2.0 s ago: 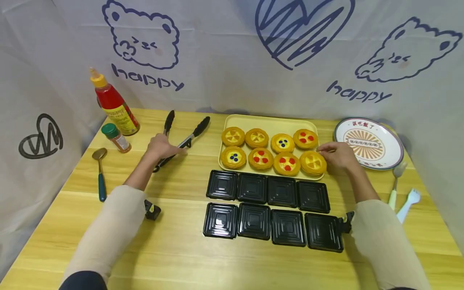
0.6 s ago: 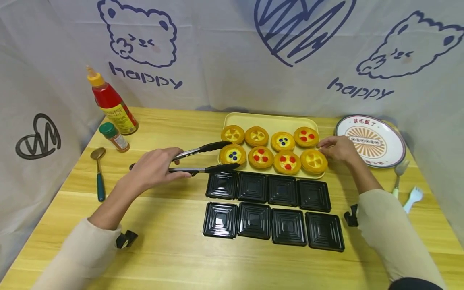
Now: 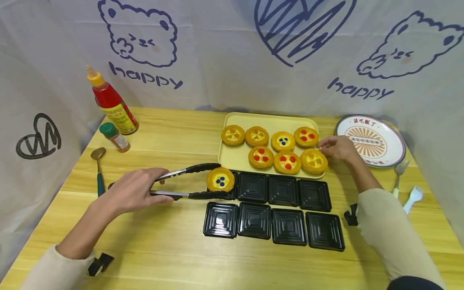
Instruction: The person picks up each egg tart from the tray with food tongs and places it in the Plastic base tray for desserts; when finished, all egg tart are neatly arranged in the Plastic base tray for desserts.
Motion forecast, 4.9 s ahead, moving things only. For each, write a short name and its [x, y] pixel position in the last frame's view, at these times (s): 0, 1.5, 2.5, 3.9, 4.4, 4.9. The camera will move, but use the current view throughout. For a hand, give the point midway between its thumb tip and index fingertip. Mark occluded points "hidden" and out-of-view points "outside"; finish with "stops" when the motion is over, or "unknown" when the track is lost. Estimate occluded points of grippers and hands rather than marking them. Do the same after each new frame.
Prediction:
black and steel food tongs: [174, 184] [209, 179] [223, 156] [237, 170] [248, 181] [246, 158]
egg tart with yellow fruit: [233, 135] [252, 182] [254, 186] stops
egg tart with strawberries: [260, 158] [260, 158] [261, 157] [279, 174] [284, 188] [287, 189]
left hand: [173, 185] [203, 179] [218, 161] [231, 171] [240, 180] [242, 164]

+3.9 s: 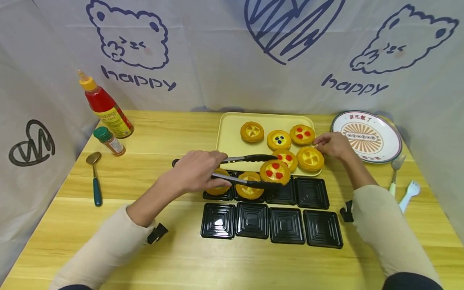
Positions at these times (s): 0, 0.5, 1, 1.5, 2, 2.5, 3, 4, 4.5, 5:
black and steel food tongs: [232, 170] [244, 181] [242, 158] [248, 157] [246, 155] [247, 155] [280, 181] [274, 155] [256, 157] [178, 208]
egg tart with strawberries: [275, 173] [280, 187] stops
egg tart with strawberries: [285, 160] [285, 160] [285, 160] [283, 161] [281, 159] [285, 158] [317, 189] stops
egg tart with yellow fruit: [310, 160] [310, 160] [310, 160] [310, 160] [310, 160] [310, 160] [310, 160] [310, 159] [302, 156] [239, 207]
left hand: [226, 172] [235, 180] [237, 164] [242, 164] [240, 163] [241, 163] [267, 183] [264, 163] [249, 163] [180, 205]

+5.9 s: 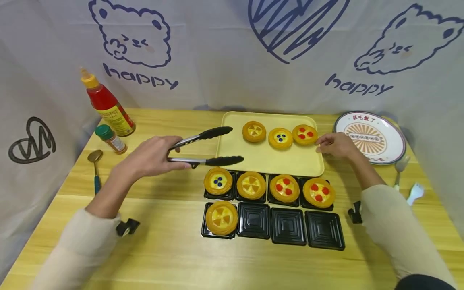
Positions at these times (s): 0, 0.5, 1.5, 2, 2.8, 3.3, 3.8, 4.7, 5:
black and steel food tongs: [187, 151] [222, 134] [205, 208] [206, 208] [246, 137] [240, 146] [249, 206] [248, 194] [263, 148]
egg tart with yellow fruit: [254, 131] [254, 131] [254, 214] stops
egg tart with blueberries: [281, 139] [281, 139] [281, 139] [281, 139] [280, 138] [284, 147] [297, 219] [291, 225] [291, 225]
left hand: [188, 156] [217, 140] [202, 205] [206, 204] [242, 142] [236, 152] [240, 202] [242, 189] [257, 151]

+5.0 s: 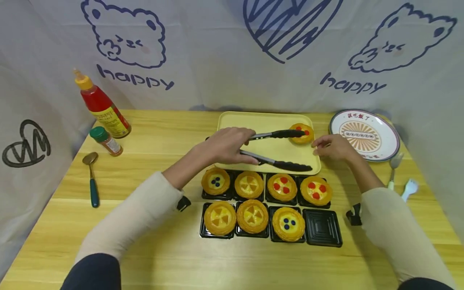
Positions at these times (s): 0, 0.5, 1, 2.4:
black and steel food tongs: [260, 147] [270, 133] [264, 138] [286, 217]
egg tart with strawberries: [301, 134] [301, 134] [299, 139] [328, 228]
left hand: [254, 151] [265, 137] [258, 144] [274, 218]

